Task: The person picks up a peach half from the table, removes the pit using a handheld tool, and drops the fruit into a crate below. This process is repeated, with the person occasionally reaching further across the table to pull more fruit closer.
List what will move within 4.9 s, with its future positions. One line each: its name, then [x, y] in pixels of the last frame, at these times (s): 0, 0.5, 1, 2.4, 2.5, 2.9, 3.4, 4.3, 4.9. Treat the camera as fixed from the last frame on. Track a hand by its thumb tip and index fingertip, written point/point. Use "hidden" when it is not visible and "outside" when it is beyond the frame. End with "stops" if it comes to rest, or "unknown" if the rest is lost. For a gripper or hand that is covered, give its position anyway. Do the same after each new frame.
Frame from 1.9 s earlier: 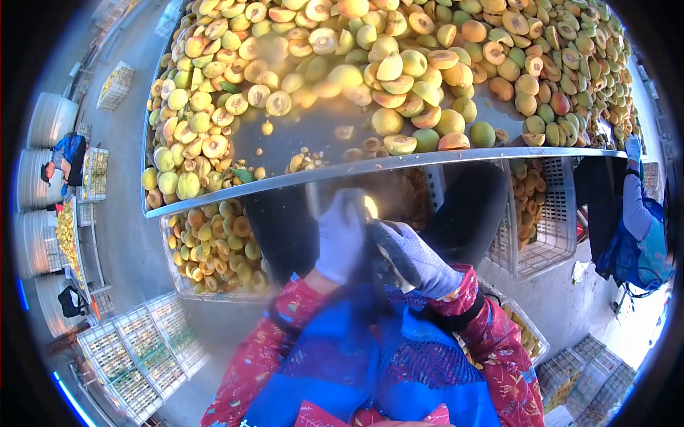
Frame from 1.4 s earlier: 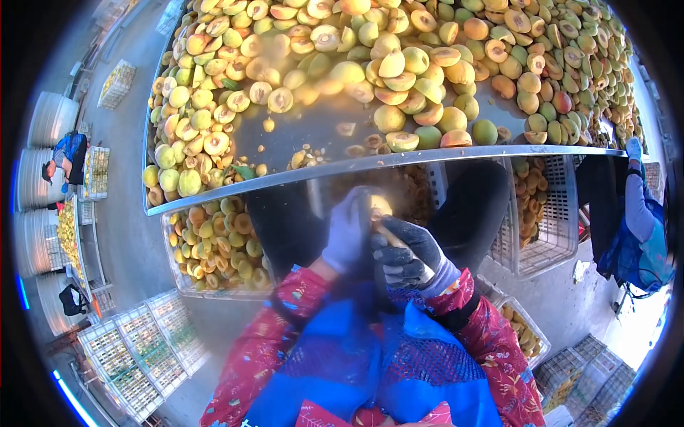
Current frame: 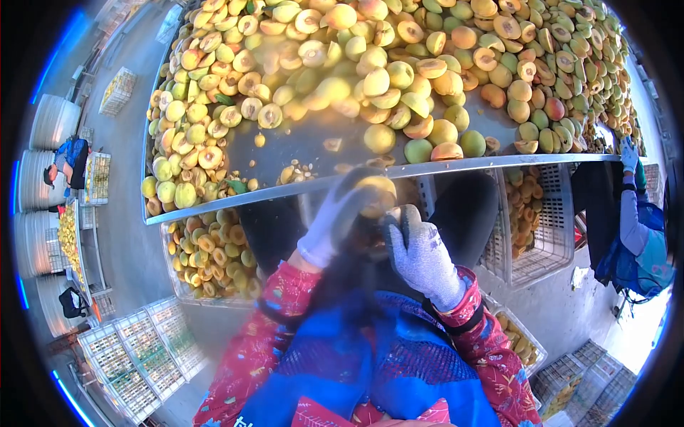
wooden-handled pitting tool: [393, 217] [374, 226] [377, 255] [370, 198] [374, 201] [366, 236] [363, 237] [363, 247] [371, 229]
yellow peach half: [375, 196] [363, 211] [363, 219] hidden hidden hidden hidden hidden hidden
yellow peach half: [270, 115] [270, 115] [270, 115] [326, 197] [336, 204] [339, 219] [351, 224] [349, 220] hidden
left hand: [382, 215]/[380, 185] [364, 219]/[358, 196] [360, 219]/[361, 199] [323, 210]/[329, 181] [334, 217]/[341, 192] [344, 220]/[348, 207] [349, 223]/[347, 210] [347, 219]/[352, 209] [236, 230]/[233, 225]
right hand: [387, 227]/[396, 220] [371, 241]/[378, 239] [377, 234]/[370, 258] [349, 210]/[357, 200] [355, 211]/[363, 201] [360, 246]/[367, 237] [359, 253]/[363, 252] [365, 228]/[359, 253] [378, 211]/[361, 232]

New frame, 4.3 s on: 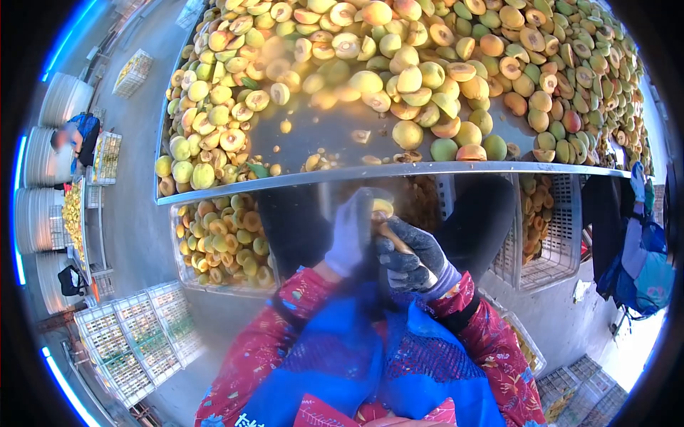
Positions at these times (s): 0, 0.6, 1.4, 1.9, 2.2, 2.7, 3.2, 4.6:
wooden-handled pitting tool: [393, 237] [401, 220] [384, 200] [383, 221] [399, 246] [387, 248] [386, 246] [398, 233]
yellow peach half: [279, 94] [279, 94] [343, 159] [373, 203] [379, 208] [372, 214] [373, 218] hidden
left hand: [377, 209]/[381, 200] [257, 214]/[253, 209] [343, 161]/[342, 141] [373, 206]/[371, 195] [376, 206]/[378, 192] [370, 222]/[369, 207] [370, 216]/[372, 208] [248, 201]/[227, 188]
right hand: [395, 219]/[390, 242] [407, 203]/[392, 222] [379, 214]/[380, 215] [378, 232]/[382, 223] [394, 232]/[387, 250] [390, 230]/[382, 252] [389, 229]/[381, 248] [395, 239]/[397, 246]

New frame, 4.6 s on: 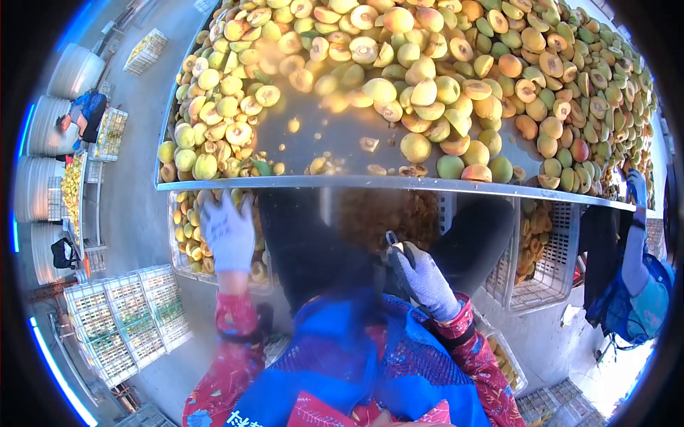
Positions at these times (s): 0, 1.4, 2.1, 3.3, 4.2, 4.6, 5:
wooden-handled pitting tool: [397, 247] [389, 266] [388, 240] [399, 242] [396, 219] [389, 232] [395, 246]
yellow peach half: [379, 91] [378, 221] [378, 213] hidden hidden hidden hidden
yellow-orange peach half: [361, 97] [361, 97] [361, 97] [361, 97] [374, 189] [382, 211] [389, 219]
left hand: [249, 199]/[230, 184] [372, 219]/[377, 208] [368, 211]/[371, 201] [291, 143]/[273, 128] [367, 174]/[380, 173] [380, 216]/[375, 194] [386, 224]/[380, 207]
right hand: [393, 253]/[394, 259] [390, 241]/[378, 263] [391, 225]/[387, 245] [401, 227]/[380, 222] [387, 231]/[392, 224] [380, 249]/[388, 241] [389, 242]/[384, 252]

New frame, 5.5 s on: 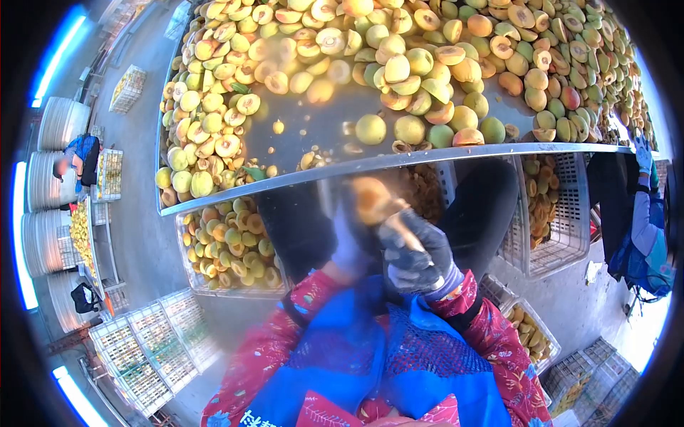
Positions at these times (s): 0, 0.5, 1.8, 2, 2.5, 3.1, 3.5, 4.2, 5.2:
wooden-handled pitting tool: [406, 235] [409, 230] [394, 209] [383, 215] [377, 223] [391, 236] [395, 230] [424, 226] [382, 199]
yellow-green peach half: [371, 129] [371, 129] [368, 195] [369, 201] [370, 202] [380, 203] [320, 195] hidden hidden
yellow peach half: [339, 72] [339, 72] [339, 72] [339, 72] [339, 72] [339, 72] [339, 72] [372, 90] [375, 184]
left hand: [364, 196]/[372, 190] [358, 144]/[340, 116] [362, 186]/[367, 176] [366, 193]/[369, 175] [367, 197]/[371, 184] [379, 206]/[380, 190] [342, 193]/[328, 189] [377, 87]/[370, 74] [366, 190]/[364, 159]
right hand: [407, 209]/[400, 236] [408, 208]/[398, 227] [383, 225]/[388, 214] [383, 236]/[384, 225] [373, 238]/[372, 228] [391, 217]/[384, 240] [396, 207]/[384, 233] [422, 204]/[402, 221] [377, 217]/[377, 209]

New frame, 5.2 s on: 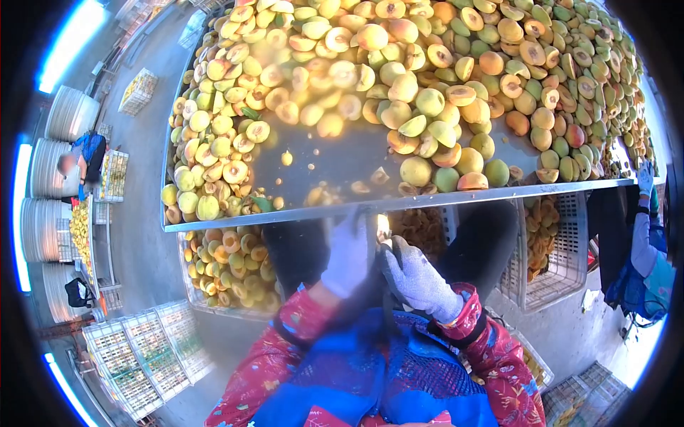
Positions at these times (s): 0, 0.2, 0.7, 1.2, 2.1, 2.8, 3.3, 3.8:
wooden-handled pitting tool: [386, 243] [392, 263] [403, 269] [404, 253] [409, 264] [383, 243] [397, 274] [388, 260]
yellow peach half: [381, 227] [380, 228] [387, 230] [329, 233] hidden hidden hidden hidden
yellow peach half: hidden hidden hidden hidden [335, 157] [379, 226] stops
left hand: [371, 233]/[371, 205] [367, 229]/[361, 209] [381, 225]/[384, 214] [336, 227]/[317, 212] [324, 154]/[333, 142] [374, 230]/[364, 209] [366, 224]/[367, 212] [372, 229]/[365, 209]
right hand: [380, 262]/[381, 253] [384, 252]/[379, 264] [395, 244]/[391, 270] [408, 229]/[395, 256] [401, 244]/[386, 253] [378, 271]/[383, 255] [384, 257]/[383, 272] [392, 242]/[383, 267]

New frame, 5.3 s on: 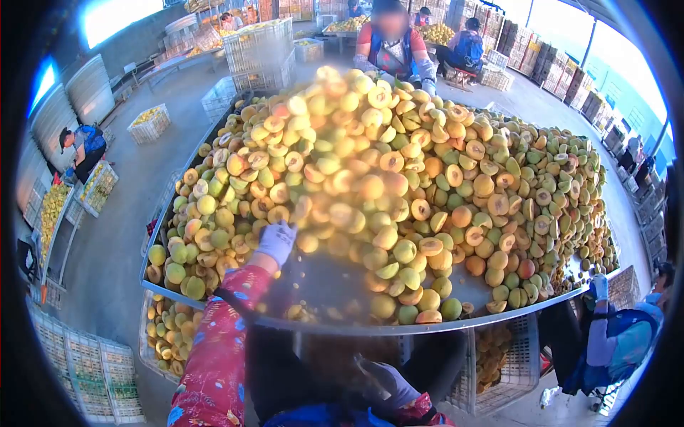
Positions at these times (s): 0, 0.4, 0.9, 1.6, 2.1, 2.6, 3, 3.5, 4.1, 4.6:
wooden-handled pitting tool: [369, 376] [387, 366] [356, 358] [349, 366] [358, 380] [367, 365] [373, 360] [356, 355] [351, 362] [355, 369]
yellow-orange peach half: hidden [305, 285] [334, 339] [341, 351] [349, 353] [292, 350] hidden hidden hidden hidden
yellow peach half: hidden hidden [308, 245] [308, 245] [308, 245] [308, 245] [308, 245] [328, 315] [338, 349] [347, 350]
left hand: [286, 242]/[287, 232] [304, 283]/[309, 273] [331, 342]/[329, 318] [334, 355]/[333, 342] [338, 354]/[341, 344] [295, 348]/[289, 338] [303, 255]/[299, 233] [324, 316]/[329, 301] [344, 351]/[339, 333] [350, 355]/[348, 346]
right hand: [365, 360]/[355, 365] [379, 338]/[369, 339] [354, 371]/[357, 365] [345, 381]/[351, 375] [359, 365]/[352, 383] [374, 354]/[365, 370] [375, 345]/[358, 347] [354, 363]/[351, 367] [346, 373]/[350, 368] [350, 386]/[349, 370]

